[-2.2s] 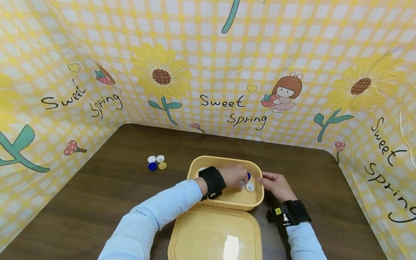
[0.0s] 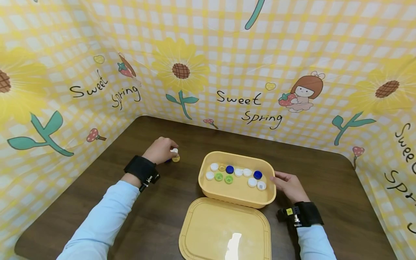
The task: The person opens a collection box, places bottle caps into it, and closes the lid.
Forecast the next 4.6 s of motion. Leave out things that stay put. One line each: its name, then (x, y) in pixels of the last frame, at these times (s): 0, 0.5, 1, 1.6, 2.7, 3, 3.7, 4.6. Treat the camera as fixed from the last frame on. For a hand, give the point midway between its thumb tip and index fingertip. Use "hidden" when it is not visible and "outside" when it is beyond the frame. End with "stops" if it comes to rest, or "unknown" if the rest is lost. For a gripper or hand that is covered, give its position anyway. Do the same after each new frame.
blue bottle cap: hidden (168, 156) (169, 155) (168, 154) (196, 143) (212, 145) (237, 159) (243, 177)
left hand: (173, 152) (163, 158) (163, 159) (164, 156) (194, 143) (209, 147) (234, 161) (238, 179)

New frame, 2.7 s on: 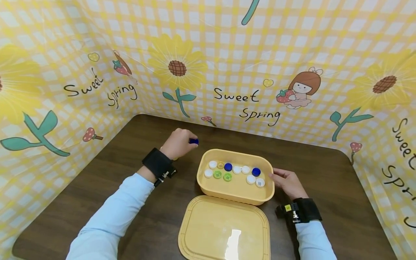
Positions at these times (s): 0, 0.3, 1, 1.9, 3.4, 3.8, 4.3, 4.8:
blue bottle cap: (194, 141) (210, 143) (235, 156) (242, 175) (242, 179) stops
left hand: (191, 142) (207, 145) (232, 159) (237, 177) (235, 180) (235, 167) (205, 141) (168, 137)

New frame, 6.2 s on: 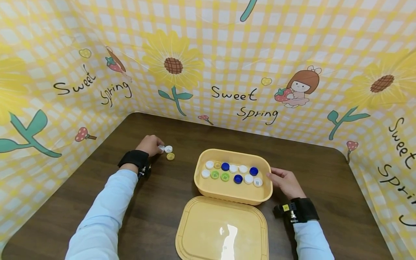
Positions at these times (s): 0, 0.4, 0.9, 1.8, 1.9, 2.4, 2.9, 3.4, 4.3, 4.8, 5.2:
white bottle cap: (161, 149) (160, 147) (166, 141) (209, 145) (213, 147) (232, 159) (244, 170) (253, 179) (259, 191) stops
left hand: (158, 148) (156, 147) (162, 140) (205, 146) (209, 148) (228, 160) (241, 171) (248, 181) (253, 191) stops

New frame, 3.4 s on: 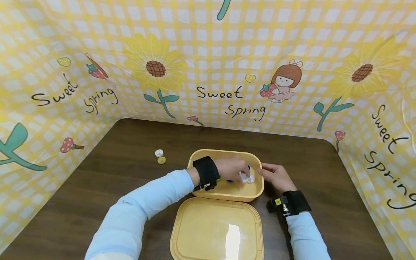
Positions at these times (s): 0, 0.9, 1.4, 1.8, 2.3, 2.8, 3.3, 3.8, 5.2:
white bottle cap: (244, 177) (251, 188) stops
left hand: (239, 179) (245, 189) (245, 191) (245, 191) (244, 189) (242, 186) (232, 170) (202, 152) (162, 160)

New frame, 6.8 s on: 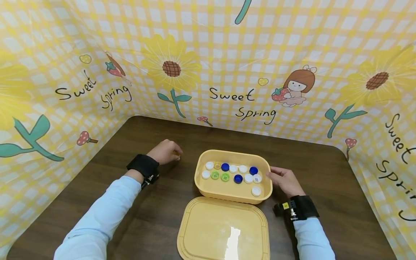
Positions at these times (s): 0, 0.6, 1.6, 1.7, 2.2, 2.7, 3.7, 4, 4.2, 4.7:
yellow bottle cap: hidden (191, 149) (230, 162) (233, 164) (243, 174) (246, 185) stops
left hand: (175, 156) (190, 153) (229, 167) (231, 169) (239, 180) (241, 189) stops

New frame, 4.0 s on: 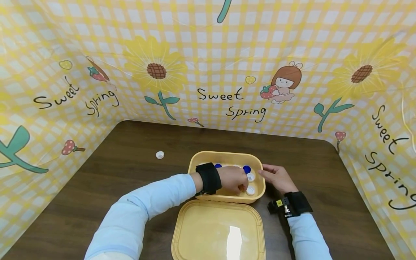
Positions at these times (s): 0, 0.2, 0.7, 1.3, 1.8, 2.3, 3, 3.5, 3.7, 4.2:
left hand: (234, 191) (234, 191) (235, 189) (217, 166) (183, 149) (165, 151) (159, 153) (156, 153) (156, 154) (159, 152)

